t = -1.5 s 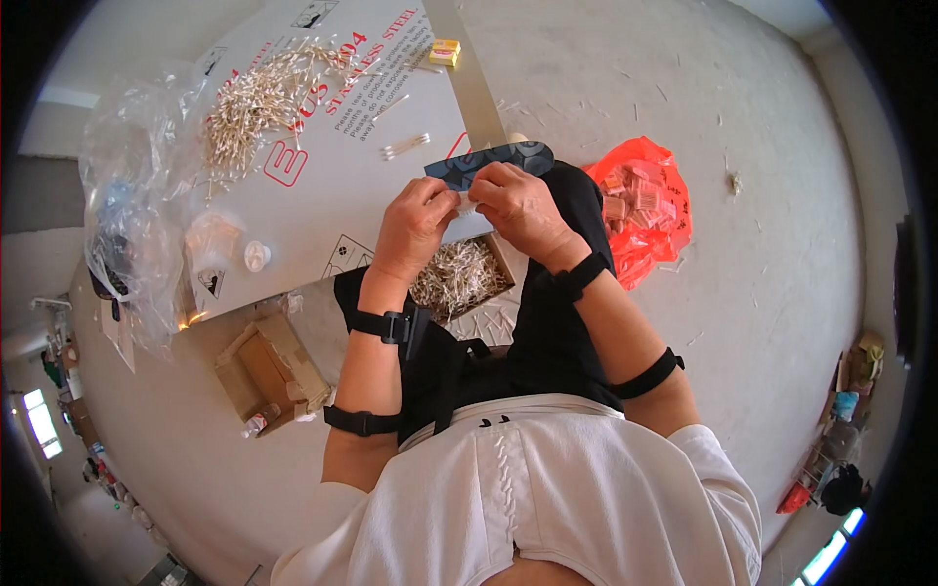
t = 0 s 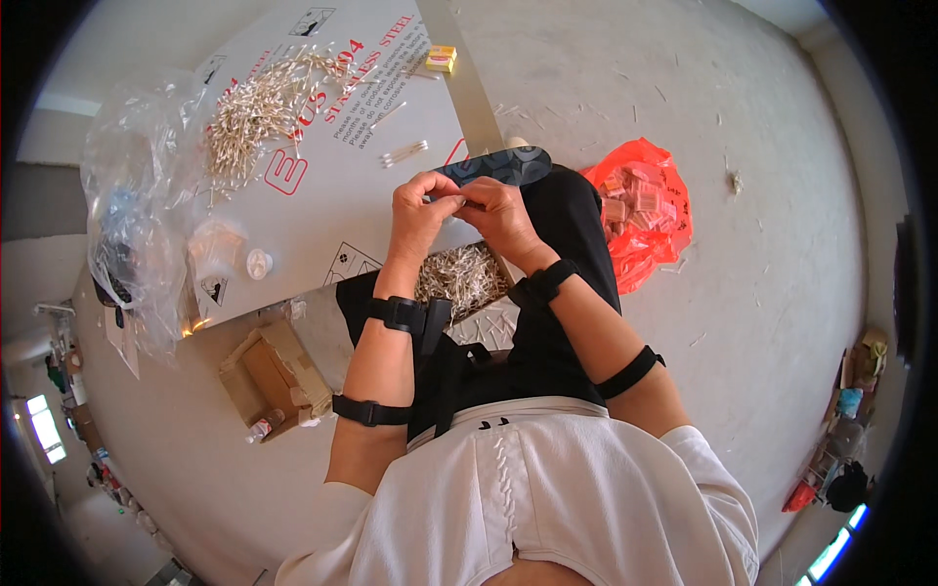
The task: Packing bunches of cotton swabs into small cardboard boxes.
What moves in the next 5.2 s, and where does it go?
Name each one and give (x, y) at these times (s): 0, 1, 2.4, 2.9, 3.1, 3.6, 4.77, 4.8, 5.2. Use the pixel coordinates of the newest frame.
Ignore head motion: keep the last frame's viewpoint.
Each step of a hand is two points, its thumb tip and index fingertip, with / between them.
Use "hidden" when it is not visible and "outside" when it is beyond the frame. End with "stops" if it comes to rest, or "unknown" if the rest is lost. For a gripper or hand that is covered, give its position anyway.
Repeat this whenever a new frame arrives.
clear plastic packet of cotton swabs with yellow label: (457, 204) (441, 212) (440, 183) (446, 204) (450, 203) (448, 217) (434, 308) (435, 307) (426, 284)
left hand: (460, 198)/(457, 194) (426, 217)/(424, 212) (429, 192)/(429, 193) (451, 253)/(454, 208) (462, 258)/(460, 203) (436, 239)/(442, 215) (401, 304)/(403, 308) (399, 306)/(400, 310) (416, 317)/(419, 313)
right hand: (457, 212)/(454, 197) (458, 209)/(459, 208) (455, 188)/(460, 185) (469, 245)/(468, 238) (469, 245)/(469, 238) (467, 229)/(469, 225) (470, 294)/(469, 297) (475, 294)/(474, 297) (472, 268)/(451, 317)

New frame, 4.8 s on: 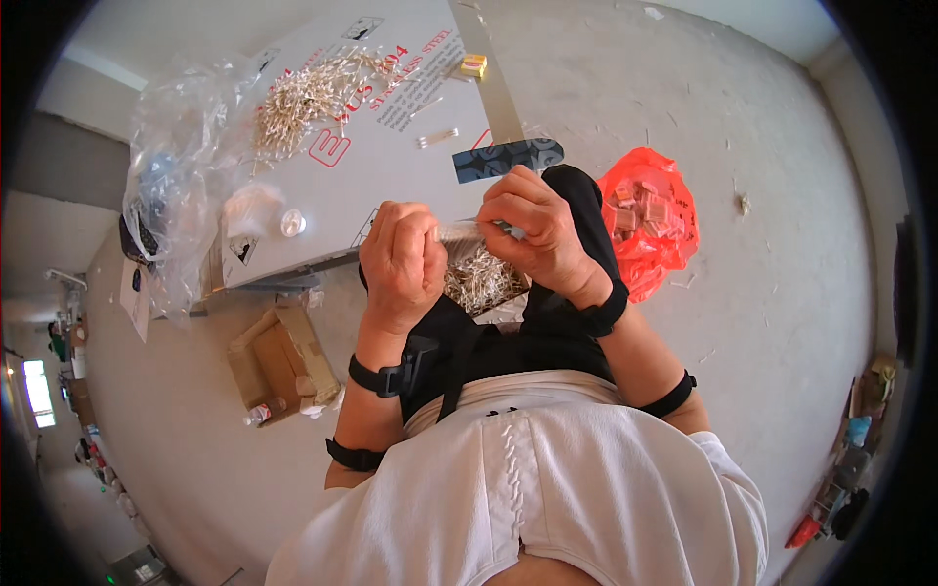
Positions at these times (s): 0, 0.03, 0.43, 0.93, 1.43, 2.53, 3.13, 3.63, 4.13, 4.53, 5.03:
clear plastic packet of cotton swabs with yellow label: (459, 231) (460, 230) (454, 211) (456, 194) (463, 230) (469, 215) (465, 215) stops
left hand: (430, 228)/(432, 224) (428, 228)/(430, 224) (441, 242)/(446, 229) (404, 215)/(404, 193) (502, 235)/(487, 201) (481, 236)/(475, 193) (465, 221)/(468, 188) (476, 232)/(473, 207) (462, 225)/(470, 205) (463, 233)/(465, 199) (469, 226)/(466, 201)
right hand: (490, 226)/(490, 222) (495, 227)/(494, 222) (493, 204)/(472, 247) (485, 224)/(470, 230) (480, 234)/(468, 233) (484, 224)/(475, 229) (495, 227)/(493, 222) (491, 204)/(490, 206) (485, 207)/(484, 209) (488, 206)/(484, 207) (492, 199)/(485, 201)

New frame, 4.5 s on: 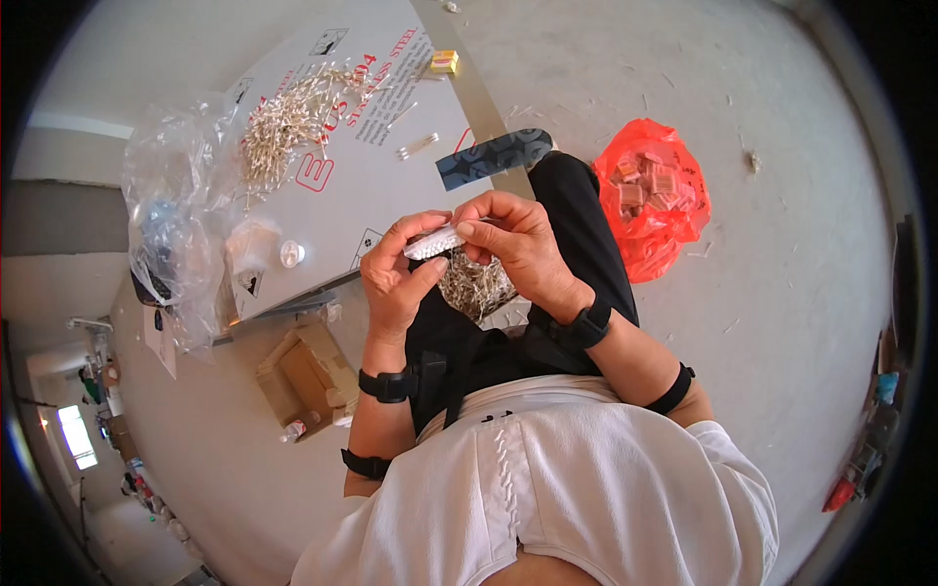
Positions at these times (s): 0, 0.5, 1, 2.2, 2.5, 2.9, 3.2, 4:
clear plastic packet of cotton swabs with yellow label: (435, 243) (438, 239) (439, 228) (449, 204) (450, 199) (450, 192) (452, 189) (466, 203)
left hand: (443, 256)/(440, 221) (450, 246)/(442, 221) (444, 241)/(435, 221) (441, 214)/(441, 186) (436, 202)/(437, 177) (438, 197)/(441, 173) (443, 197)/(447, 174) (464, 199)/(462, 198)
right hand: (464, 225)/(460, 226) (468, 216)/(462, 218) (468, 219)/(464, 220) (475, 207)/(469, 210) (476, 194)/(468, 204) (473, 185)/(470, 189) (472, 196)/(471, 198) (483, 214)/(476, 215)

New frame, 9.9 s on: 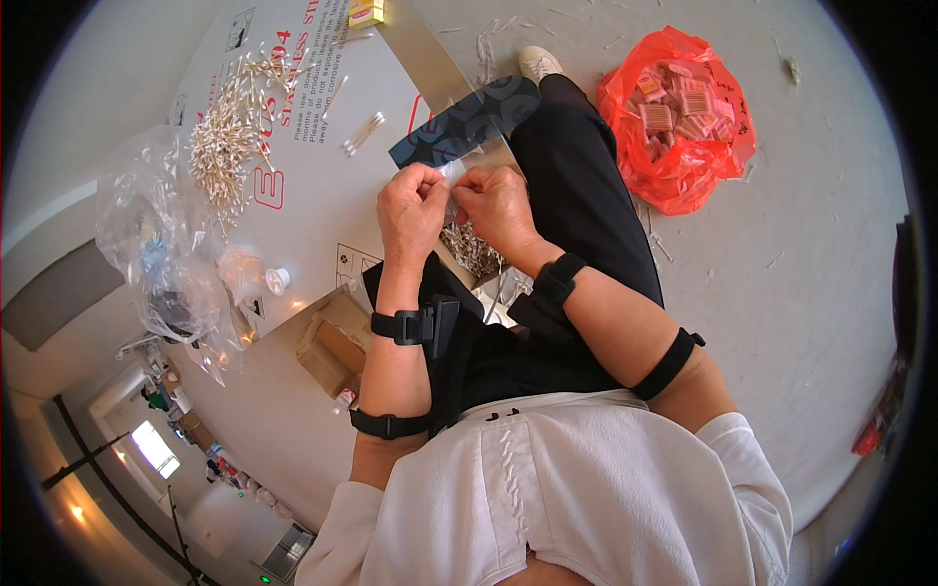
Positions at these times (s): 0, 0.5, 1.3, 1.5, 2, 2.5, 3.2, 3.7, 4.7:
clear plastic packet of cotton swabs with yellow label: (450, 186) (451, 186) (436, 184) (429, 189) (445, 184) (439, 198) (435, 205) (439, 202) (426, 207)
left hand: (445, 181)/(438, 185) (445, 182)/(440, 185) (422, 192)/(423, 176) (430, 204)/(427, 182) (440, 211)/(423, 172) (440, 216)/(426, 187) (430, 210)/(426, 198) (428, 211)/(428, 200) (416, 211)/(416, 201)
right hand: (458, 192)/(458, 200) (457, 191)/(454, 198) (464, 181)/(471, 188) (453, 180)/(454, 181) (459, 182)/(467, 183) (451, 194)/(448, 194) (448, 200)/(446, 201) (450, 200)/(446, 198) (439, 207)/(438, 205)

